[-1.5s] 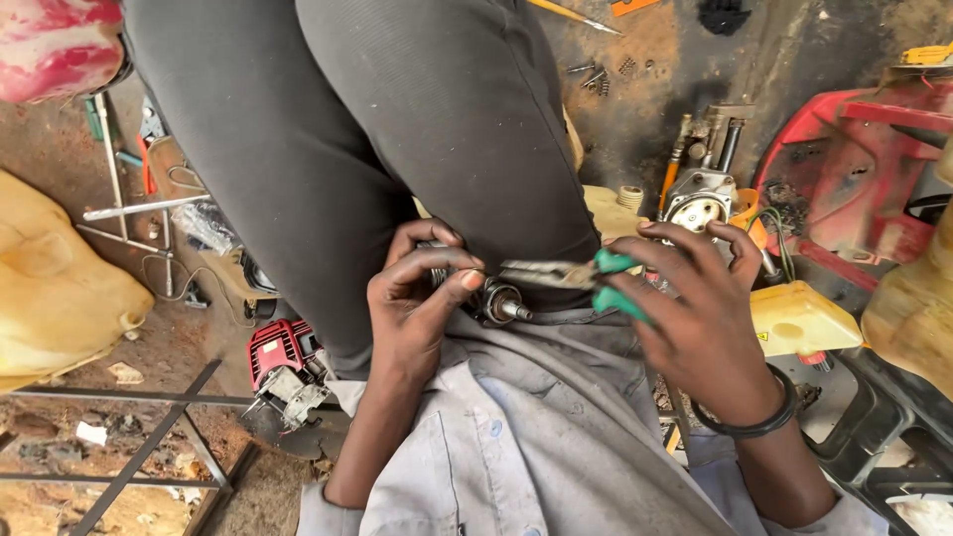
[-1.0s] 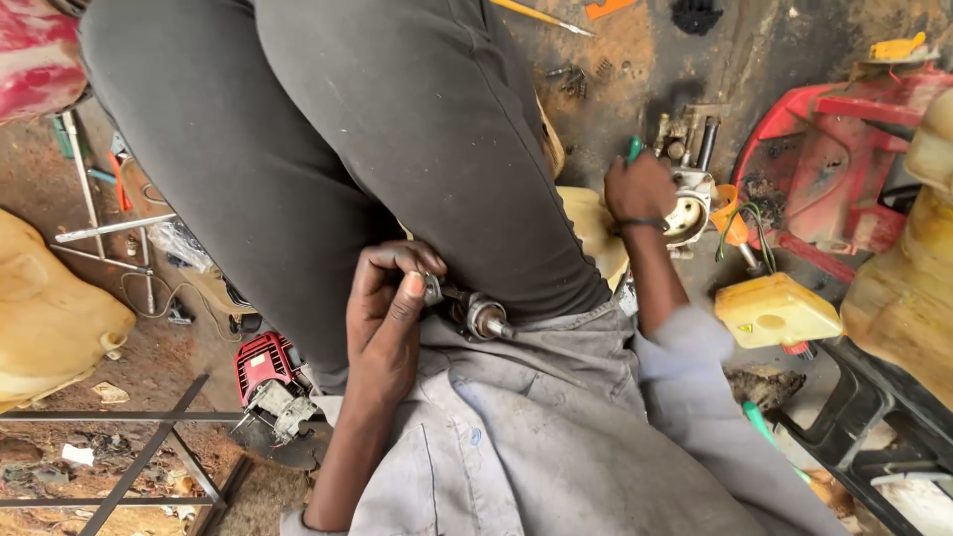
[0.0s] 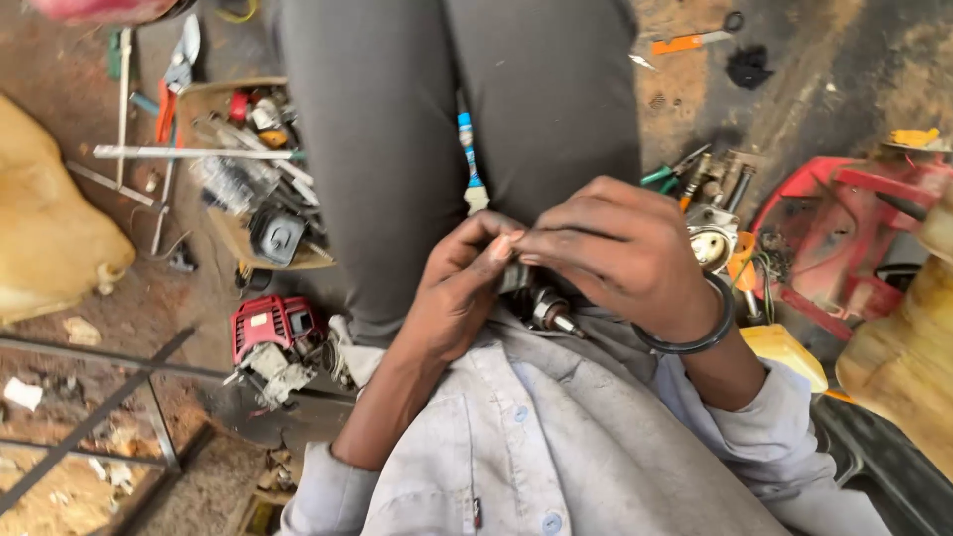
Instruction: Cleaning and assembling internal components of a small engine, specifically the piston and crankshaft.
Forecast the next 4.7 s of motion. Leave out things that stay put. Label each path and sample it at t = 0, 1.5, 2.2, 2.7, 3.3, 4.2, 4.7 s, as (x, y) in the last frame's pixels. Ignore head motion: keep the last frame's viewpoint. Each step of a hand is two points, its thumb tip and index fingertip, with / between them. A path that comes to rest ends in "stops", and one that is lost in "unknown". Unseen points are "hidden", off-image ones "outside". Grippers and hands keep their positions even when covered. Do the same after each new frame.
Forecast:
piston and crankshaft assembly: (533, 290) (507, 285) (532, 285) (541, 289) (533, 283) stops
left hand: (504, 241)/(514, 240) (487, 283)/(495, 203) (519, 278)/(532, 233) (529, 288)/(529, 242) (530, 288)/(522, 240) stops
right hand: (521, 262)/(521, 240) (561, 274)/(569, 258) (558, 279)/(553, 262) (567, 276)/(569, 262) (559, 278)/(564, 269) (561, 277)/(567, 271) (568, 284)/(564, 266)

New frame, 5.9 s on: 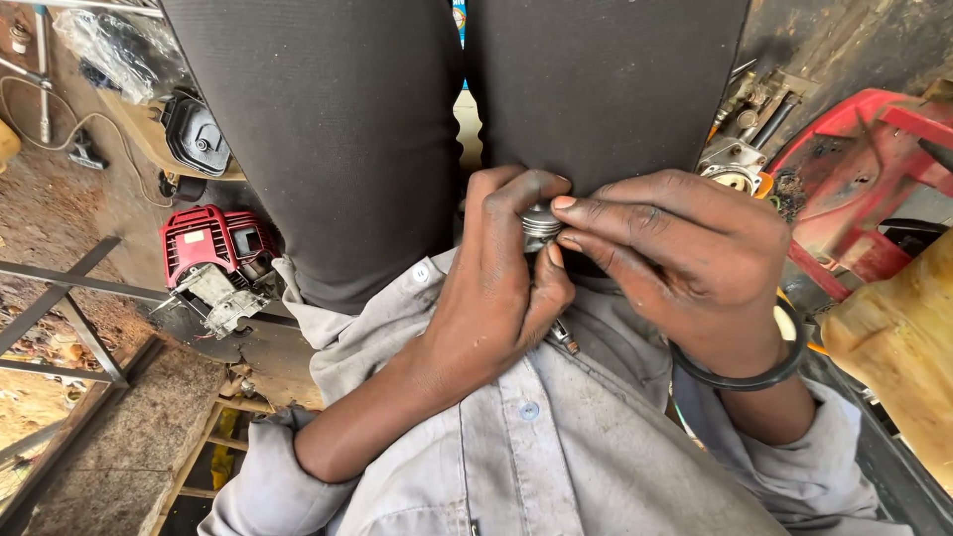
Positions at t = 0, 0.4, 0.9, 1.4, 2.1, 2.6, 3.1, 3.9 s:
piston and crankshaft assembly: (542, 235) (540, 237) (531, 233) (533, 229) (541, 231) (532, 230) (550, 203) (550, 199)
left hand: (551, 245)/(545, 187) (553, 250)/(548, 186) (542, 249)/(544, 186) (547, 248)/(534, 191) (548, 260)/(541, 194) (542, 253)/(519, 188) (550, 233)/(539, 158) (541, 227)/(524, 155)
right hand: (563, 230)/(569, 199) (567, 235)/(566, 208) (556, 230)/(552, 215) (563, 224)/(556, 206) (560, 247)/(569, 222) (665, 196)/(649, 174) outside outside

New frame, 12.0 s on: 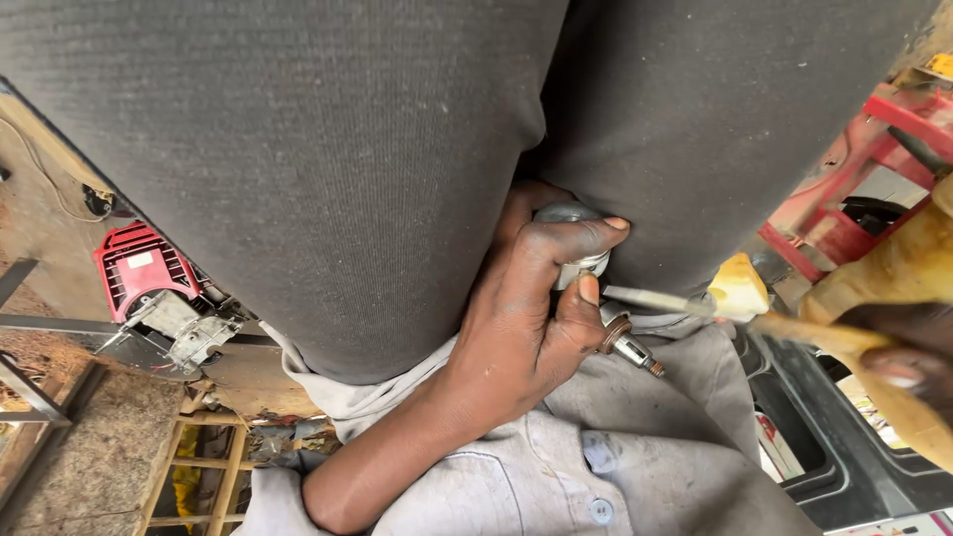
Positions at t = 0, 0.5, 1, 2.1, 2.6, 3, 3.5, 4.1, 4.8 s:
piston and crankshaft assembly: (585, 265) (590, 267) (591, 268) (597, 331) (594, 341) (600, 327) (620, 300) (646, 316) (647, 308)
thin yellow-handled screwdriver: hidden hidden hidden (662, 378) (661, 400) (681, 377) (673, 332) (699, 314) (722, 287)
left hand: (597, 275)/(595, 245) (594, 280)/(605, 243) (600, 283)/(611, 242) (609, 367)/(625, 329) (617, 380)/(599, 367) (620, 366)/(601, 322) (641, 343)/(612, 297) (676, 351)/(629, 258) (665, 338)/(610, 239)

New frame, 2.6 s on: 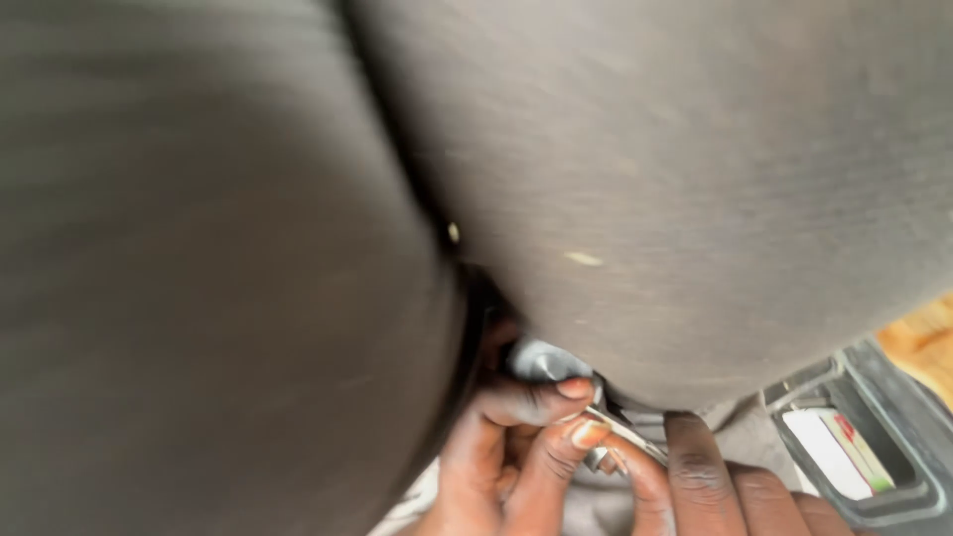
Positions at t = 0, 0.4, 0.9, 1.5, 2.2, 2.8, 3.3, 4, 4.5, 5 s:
piston and crankshaft assembly: (560, 375) (561, 372) (581, 349) (608, 370) (612, 357) (532, 415) (538, 374) (576, 132) outside outside
thin yellow-handled screwdriver: (631, 435) (650, 414) (634, 366) (649, 341) (677, 313) (772, 294) (783, 305) hidden hidden hidden
left hand: (582, 420)/(563, 405) (581, 416)/(562, 368) (602, 398)/(572, 345) (639, 411)/(592, 303) (629, 394)/(574, 277) (502, 445)/(511, 307) (530, 371)/(535, 274) (473, 4)/(596, 40) outside outside
right hand: (645, 450)/(695, 417) (683, 453)/(712, 404) (688, 412)/(700, 360) (706, 386)/(714, 375) (729, 354)/(724, 345) (793, 313)/(745, 340) (801, 323)/(758, 356) (831, 317)/(802, 317) outside outside

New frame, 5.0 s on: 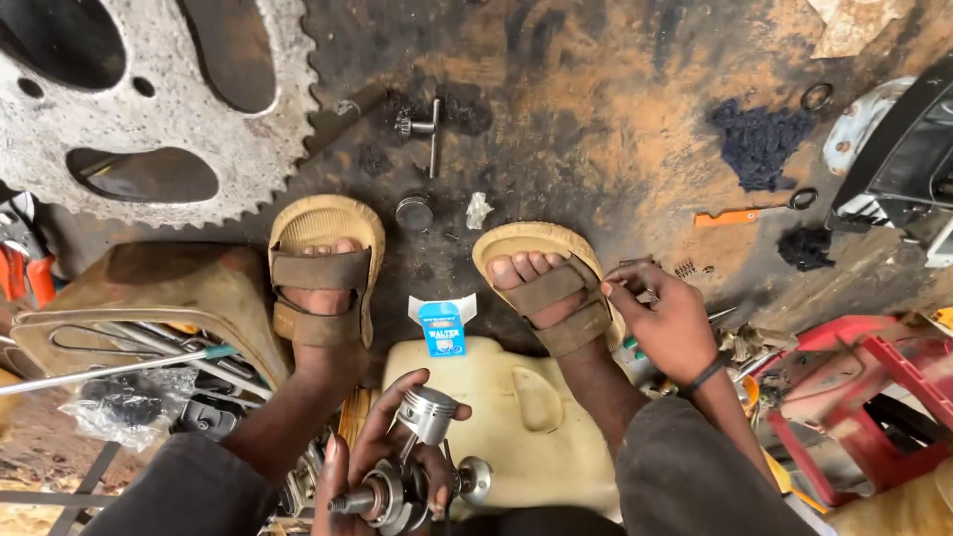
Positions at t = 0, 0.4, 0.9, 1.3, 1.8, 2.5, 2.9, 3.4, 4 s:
piston and crankshaft assembly: (417, 439) (392, 420) (409, 420) (415, 419) (409, 422) (399, 409) (391, 398) (392, 393) (381, 394)
thin yellow-handled screwdriver: hidden hidden hidden (603, 283) (562, 241) stops
small crumpled plastic packet: (478, 210) (478, 210) (478, 210) (478, 210) (478, 210) (552, 153) (589, 184) (586, 163) (586, 184)
left hand: (327, 431)/(422, 372) (337, 428)/(392, 365) (358, 422)/(406, 363) (378, 425)/(409, 372) (375, 425)/(413, 374) (375, 418)/(403, 367) (365, 415)/(398, 359) (366, 406)/(397, 358) (346, 396)/(389, 354)
right hand: (608, 284)/(611, 275) (610, 316)/(608, 313) (608, 288)/(603, 284) (593, 250)/(588, 242) (573, 215)/(567, 205) (500, 162)/(499, 151) (546, 179)/(551, 153) (540, 162)/(539, 150) (542, 172)/(545, 168)

